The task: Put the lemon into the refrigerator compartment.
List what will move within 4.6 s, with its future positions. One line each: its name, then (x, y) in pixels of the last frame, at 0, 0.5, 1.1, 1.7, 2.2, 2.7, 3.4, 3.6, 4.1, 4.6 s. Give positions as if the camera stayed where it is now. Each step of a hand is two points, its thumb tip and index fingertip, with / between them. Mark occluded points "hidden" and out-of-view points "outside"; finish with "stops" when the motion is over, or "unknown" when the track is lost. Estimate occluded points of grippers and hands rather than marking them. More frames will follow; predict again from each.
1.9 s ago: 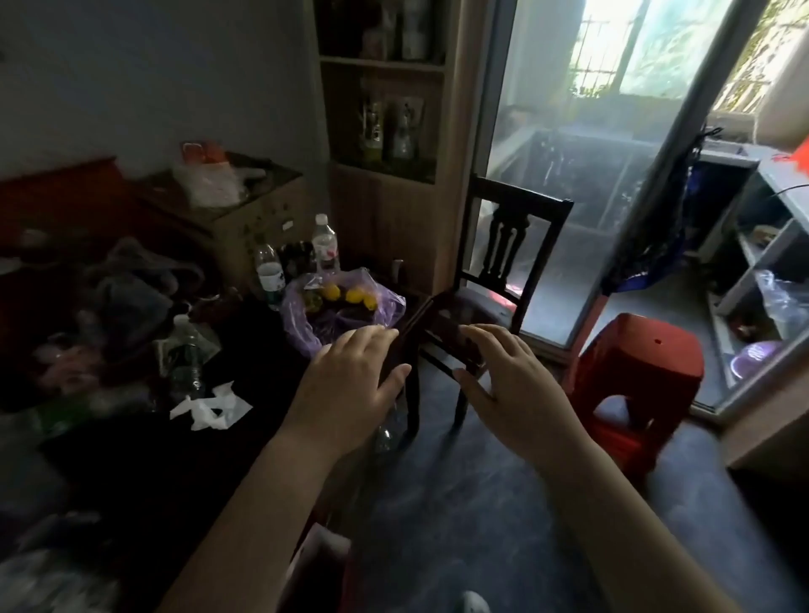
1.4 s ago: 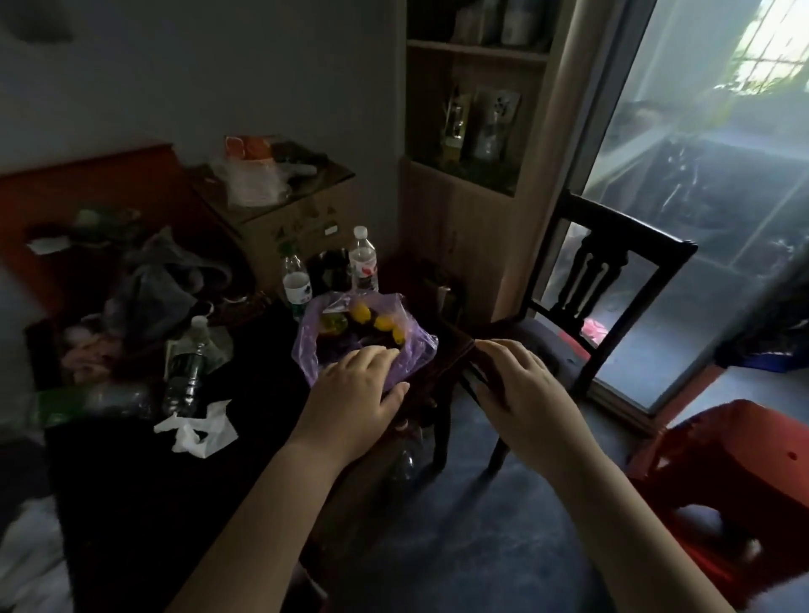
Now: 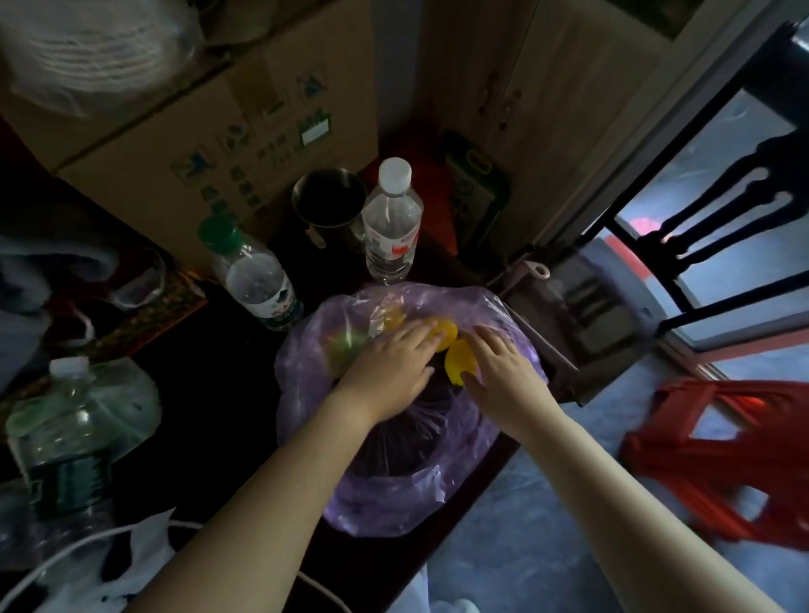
yellow lemon: (441, 332) (439, 345) (437, 362) outside hidden hidden hidden hidden hidden hidden
yellow lemon: (461, 361) (465, 364) (481, 378) outside hidden hidden hidden hidden hidden hidden
left hand: (436, 360)/(446, 317) (437, 359)/(444, 320) (445, 392)/(445, 339) unknown
right hand: (460, 369)/(463, 320) (453, 387)/(469, 328) (467, 414)/(488, 346) unknown

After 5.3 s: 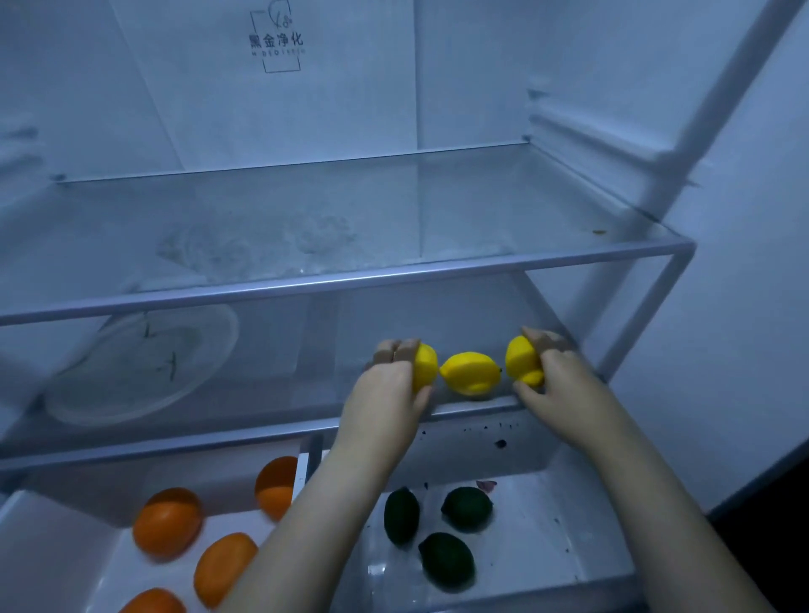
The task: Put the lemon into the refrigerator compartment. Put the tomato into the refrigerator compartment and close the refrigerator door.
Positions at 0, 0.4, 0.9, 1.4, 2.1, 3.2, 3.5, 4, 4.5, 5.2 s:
yellow lemon: (525, 361) (518, 356) (508, 362) (508, 362) hidden hidden hidden hidden hidden hidden
left hand: (429, 379)/(416, 331) (437, 376)/(415, 330) (407, 378)/(376, 342) outside/(18, 583) unknown
right hand: (516, 378)/(524, 322) (507, 373)/(518, 314) (471, 359)/(473, 303) outside/(107, 504) unknown

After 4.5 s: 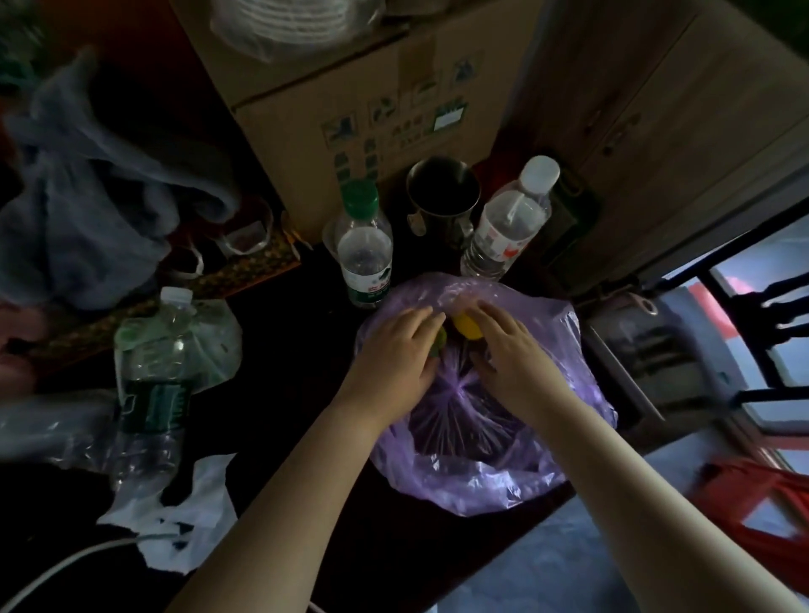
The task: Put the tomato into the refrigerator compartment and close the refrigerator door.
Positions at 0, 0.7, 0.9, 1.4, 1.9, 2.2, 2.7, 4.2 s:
yellow lemon: (469, 324) (468, 328) (479, 334) (653, 437) hidden hidden hidden hidden
red-green tomato: (434, 339) (431, 345) (438, 344) (568, 411) hidden hidden hidden hidden
left hand: (436, 355)/(440, 308) (434, 372)/(434, 310) (445, 374)/(438, 311) (573, 452)/(583, 340) unknown
right hand: (476, 352)/(469, 302) (468, 349)/(462, 299) (475, 351)/(476, 300) (625, 456)/(651, 383) unknown

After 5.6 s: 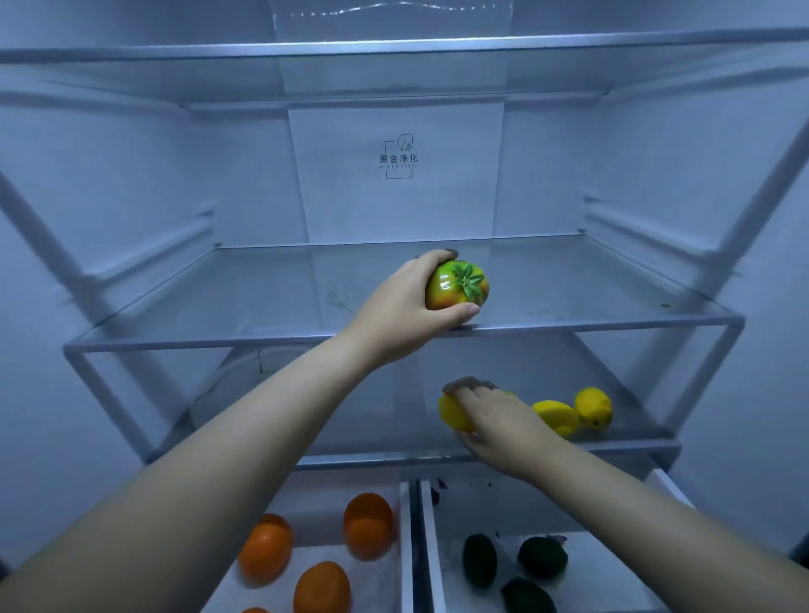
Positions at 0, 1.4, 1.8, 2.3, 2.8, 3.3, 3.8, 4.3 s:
red-green tomato: (456, 288) (442, 278) stops
clear fridge drawer with oranges: (303, 569) (303, 569) (303, 569) (303, 569) (303, 569) (303, 569) outside outside
clear fridge drawer with limes: (562, 562) (562, 562) (562, 562) (562, 562) (562, 562) (562, 562) (601, 606) (595, 596)
left hand: (475, 306)/(455, 252) (461, 288)/(420, 249) (461, 290)/(409, 236) (438, 431)/(416, 357) outside/(392, 546) outside outside outside/(399, 597)
right hand: (454, 423)/(444, 380) (449, 420)/(442, 373) (464, 451)/(459, 404) (459, 522)/(461, 470) (460, 607)/(463, 552) outside outside outside/(468, 580)

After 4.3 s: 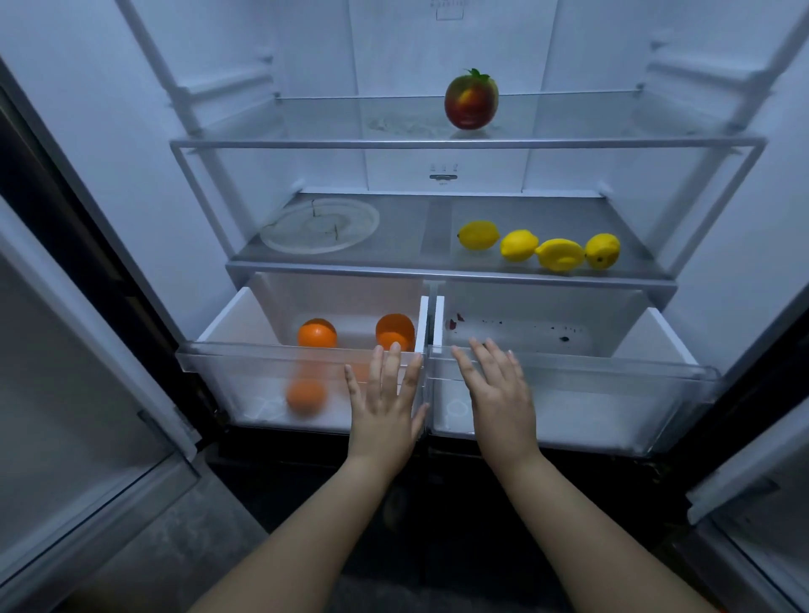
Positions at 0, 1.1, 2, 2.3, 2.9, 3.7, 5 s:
clear fridge drawer with oranges: (310, 364) (328, 316) (323, 311) (342, 320) stops
clear fridge drawer with limes: (562, 377) (547, 343) (537, 331) stops
dark fridge door with cola bottle: (63, 392) (63, 392) (63, 392) (63, 392) (63, 392) (63, 392) outside
left hand: (427, 403)/(408, 346) (425, 331)/(417, 288) (429, 341)/(415, 280) (420, 341)/(417, 292) (390, 351)/(377, 320) outside/(19, 600) outside
right hand: (486, 397)/(461, 346) (479, 339)/(459, 291) (462, 337)/(468, 281) (471, 339)/(467, 289) (454, 336)/(462, 304) (178, 572)/(181, 499) outside

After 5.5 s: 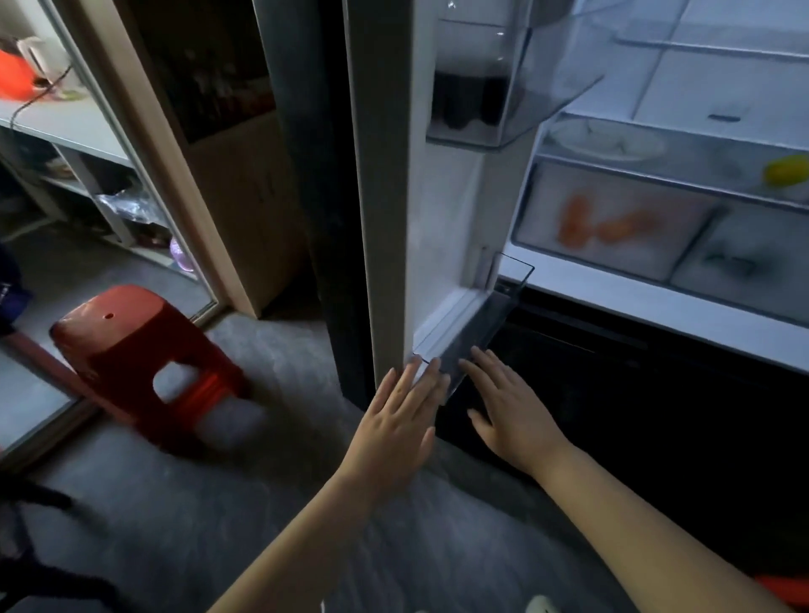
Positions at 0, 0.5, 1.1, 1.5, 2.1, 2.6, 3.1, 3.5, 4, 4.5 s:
dark fridge door with cola bottle: (423, 164) (531, 197) (672, 179) (686, 126) (654, 92) (636, 116) (732, 257) stops
left hand: (430, 428)/(441, 373) (480, 389)/(478, 329) (637, 381)/(657, 312) (685, 314)/(724, 253) (693, 271)/(734, 188) (680, 258)/(733, 185) outside outside outside outside
right hand: (465, 405)/(462, 355) (514, 405)/(554, 355) (643, 380)/(701, 322) (698, 329)/(753, 277) (728, 280)/(762, 228) (737, 262)/(764, 217) outside outside outside outside

